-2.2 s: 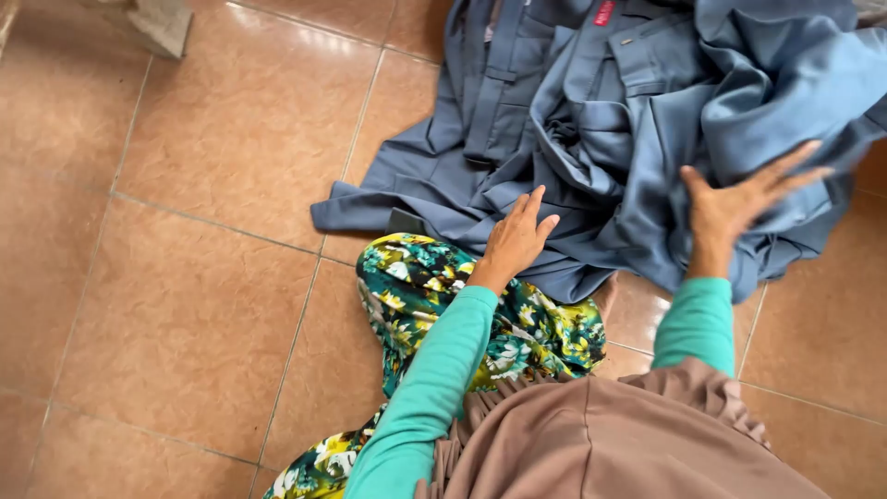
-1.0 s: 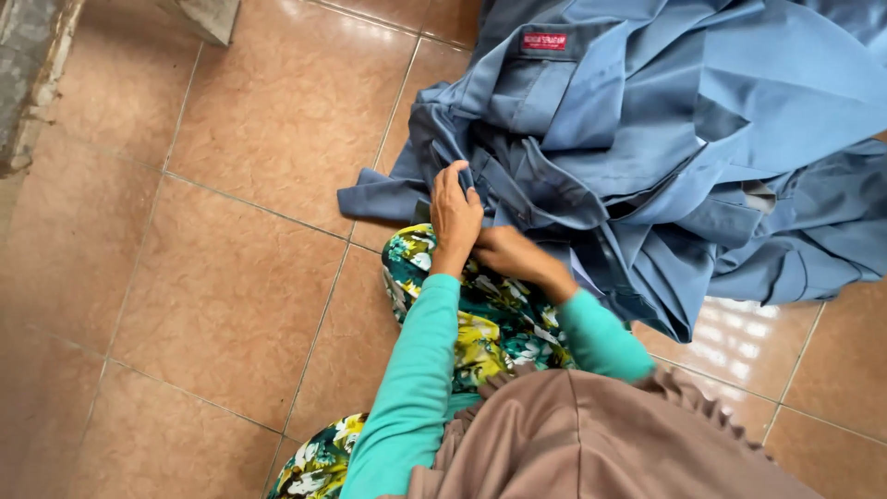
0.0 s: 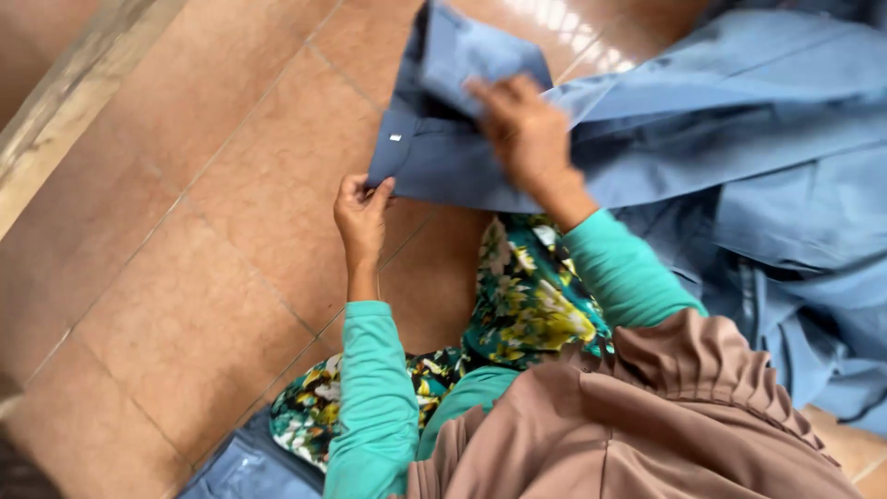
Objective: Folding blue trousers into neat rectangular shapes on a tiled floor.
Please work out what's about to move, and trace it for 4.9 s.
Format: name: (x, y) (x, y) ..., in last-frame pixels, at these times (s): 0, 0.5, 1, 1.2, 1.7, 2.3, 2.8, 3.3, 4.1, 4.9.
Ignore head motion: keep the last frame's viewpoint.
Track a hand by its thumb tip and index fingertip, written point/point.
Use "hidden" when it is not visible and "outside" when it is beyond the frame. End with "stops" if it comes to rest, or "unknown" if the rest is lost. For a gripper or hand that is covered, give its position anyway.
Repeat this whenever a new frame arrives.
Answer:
blue trousers: (638, 132) (530, 143) (431, 174) (422, 178) (411, 192) (373, 223) (346, 244) (325, 274) (300, 284) (287, 295)
left hand: (388, 180)/(377, 182) (364, 244)/(351, 263) (220, 303)/(229, 322) (281, 317)/(268, 335) (281, 311)/(286, 316) (238, 370)/(254, 384) (295, 292)/(327, 286) (269, 349)/(299, 354) (270, 322)/(295, 309) (249, 343)/(275, 332)
right hand: (486, 108)/(471, 81) (415, 266)/(405, 252) (422, 261)/(402, 242) (408, 264)/(396, 252) (411, 273)/(409, 270) (384, 286)/(383, 284) (371, 288)/(364, 285) (382, 302)/(379, 285) (409, 155)/(413, 152) (386, 353)/(374, 350)

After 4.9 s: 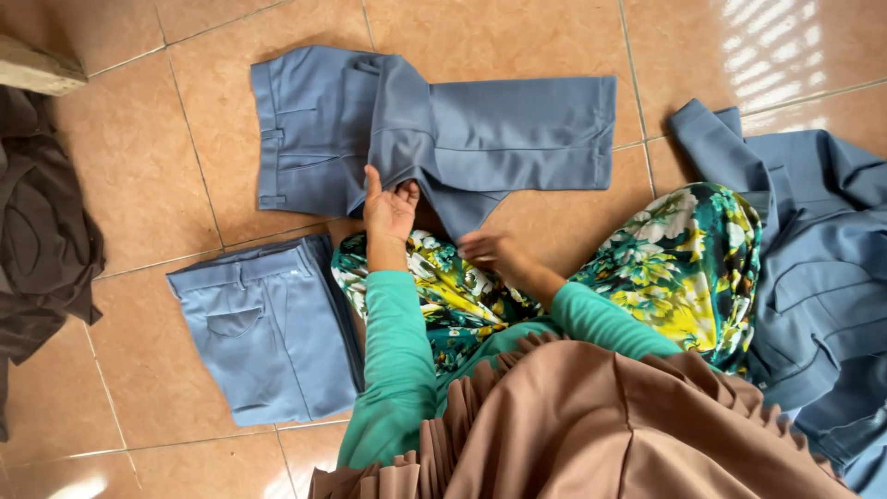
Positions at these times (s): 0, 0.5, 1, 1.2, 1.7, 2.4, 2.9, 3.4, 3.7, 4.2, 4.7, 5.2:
blue trousers: (423, 139) (422, 137) (427, 148) (425, 151) (423, 153) (433, 158) (439, 159) (448, 157) (532, 136) (463, 131) (445, 133) (500, 134)
left hand: (366, 162)/(390, 168) (356, 170)/(358, 162) (338, 175)/(325, 199) (340, 196)/(317, 221) (407, 199)/(376, 213) (401, 205)/(365, 194) (427, 215)/(404, 196) (477, 209)/(473, 187) (570, 189)/(571, 167) (482, 153)/(499, 151) (454, 174)/(440, 155) (509, 195)/(507, 162)
right hand: (478, 249)/(463, 240) (459, 192)/(446, 165) (597, 157)/(615, 141) (629, 160)/(633, 149) (568, 158)/(586, 155) (591, 195)/(604, 190) (600, 191)/(634, 175) (606, 171)/(625, 164) (794, 102)/(826, 91) (556, 113)/(572, 93) (606, 170)/(633, 145) (677, 144)/(678, 118)

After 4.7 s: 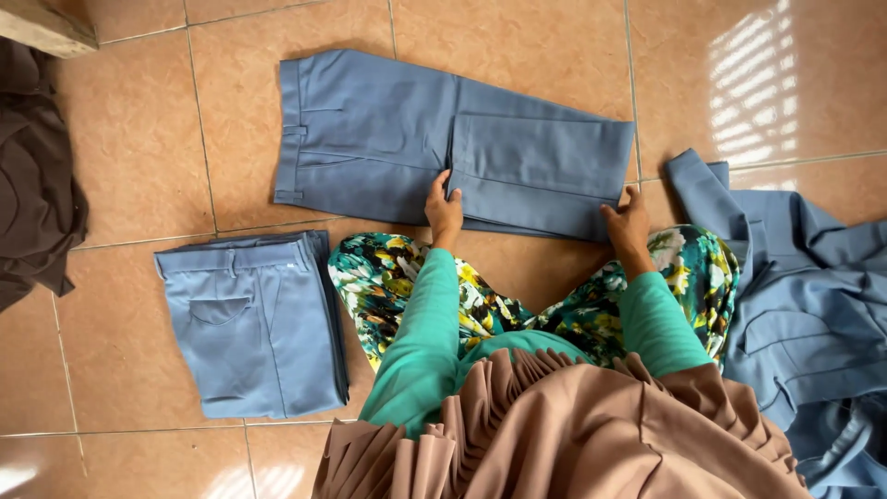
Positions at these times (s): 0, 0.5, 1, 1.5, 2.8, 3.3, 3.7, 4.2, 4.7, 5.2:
blue trousers: (455, 150) (511, 159) (531, 155) (524, 158) (501, 154) (500, 161) (486, 208) (280, 244) (267, 320) (257, 324)
left hand: (458, 190)/(446, 170) (509, 217)/(511, 185) (427, 174)/(453, 181) (453, 211)/(427, 197) (518, 200)/(523, 208) (490, 224)/(472, 219) (470, 252)/(461, 236) (257, 356)/(234, 363) (282, 408)/(260, 408) (259, 380)/(212, 379)
right hand: (602, 205)/(629, 185) (676, 190)/(678, 167) (491, 204)/(488, 161) (547, 247)/(563, 203) (519, 239)/(519, 229) (519, 242)/(515, 233) (566, 181)/(561, 177) (321, 165)/(316, 128) (302, 278)/(300, 238) (300, 248)/(281, 223)

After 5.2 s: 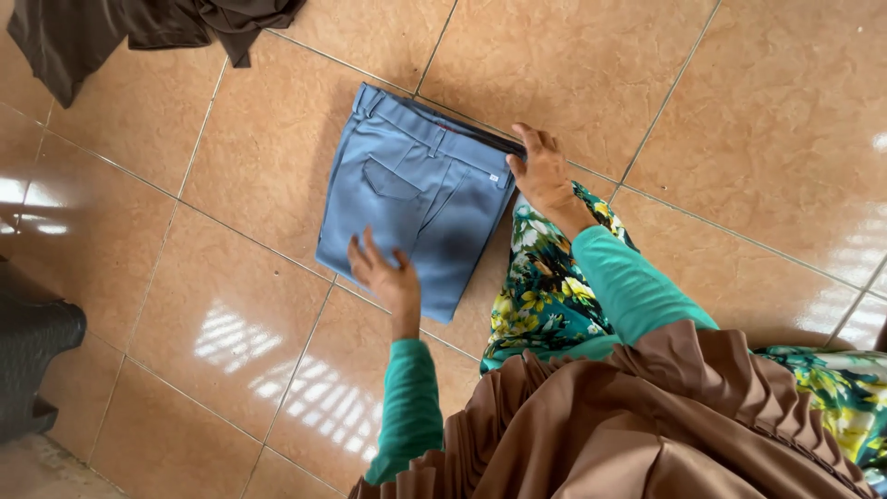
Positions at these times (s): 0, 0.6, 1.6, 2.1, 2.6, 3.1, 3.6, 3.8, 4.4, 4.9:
blue trousers: (413, 201) (376, 203) stops
left hand: (396, 253)/(367, 227) (522, 172)/(493, 141) (727, 217)/(726, 180) outside outside (843, 496)/outside outside outside (828, 301)/(777, 263) (769, 211)/(783, 205)
right hand: (510, 157)/(515, 123) (535, 172)/(545, 127) (730, 227)/(766, 201) (882, 329)/outside outside outside outside outside outside outside

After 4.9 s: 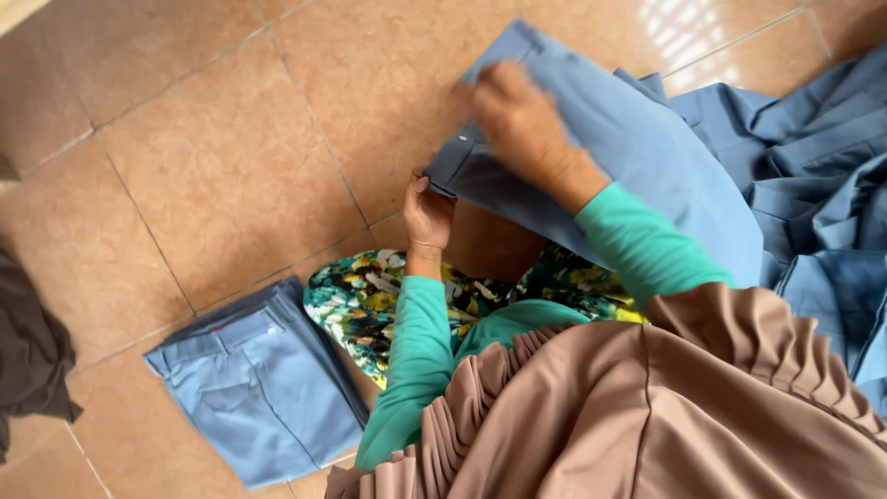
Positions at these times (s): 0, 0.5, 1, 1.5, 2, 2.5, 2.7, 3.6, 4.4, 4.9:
blue trousers: (638, 180) (632, 190) (634, 185) (579, 153) (484, 153) (475, 162) (453, 158) (380, 189) (390, 175) (391, 178)
left hand: (426, 178)/(427, 168) (484, 204)/(457, 234) (484, 184)/(460, 204) (399, 133)/(363, 135) (260, 249)/(233, 266) (416, 181)/(416, 202) (365, 192)/(381, 197) (377, 237)/(366, 212) (407, 236)/(400, 213) (407, 239)/(401, 219)
right hand: (478, 107)/(459, 86) (539, 269)/(536, 235) (597, 251)/(574, 249) (522, 194)/(521, 188) (463, 226)/(460, 223) (443, 227)/(445, 222) (480, 235)/(478, 222) (464, 211)/(466, 164) (544, 91)/(520, 78) (494, 68)/(493, 67)

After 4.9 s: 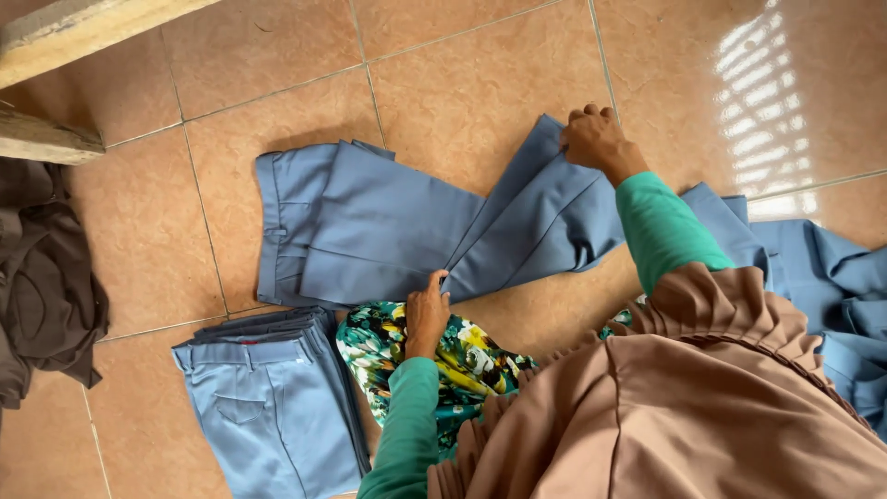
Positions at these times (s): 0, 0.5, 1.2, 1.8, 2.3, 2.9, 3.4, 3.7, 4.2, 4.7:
blue trousers: (443, 229) (437, 229) (479, 158) (474, 218) (555, 214) (452, 221) (450, 217) (510, 215) (545, 202) (530, 203)
left hand: (447, 295)/(445, 275) (438, 284)/(429, 269) (421, 242)/(439, 228) (468, 292)/(487, 259) (556, 287)/(577, 261) (454, 236)/(453, 238) (447, 264)/(435, 237) (505, 262)/(506, 233) (460, 244)/(466, 236) (467, 263)/(435, 245)
right hand: (569, 149)/(569, 146) (551, 152)/(558, 120) (762, 152)/(752, 120) (680, 194)/(686, 183) (874, 183)/(876, 160) (531, 246)/(530, 215) (600, 239)/(625, 209) (688, 218)/(694, 205) (528, 224)/(534, 191) (555, 300)/(572, 246)

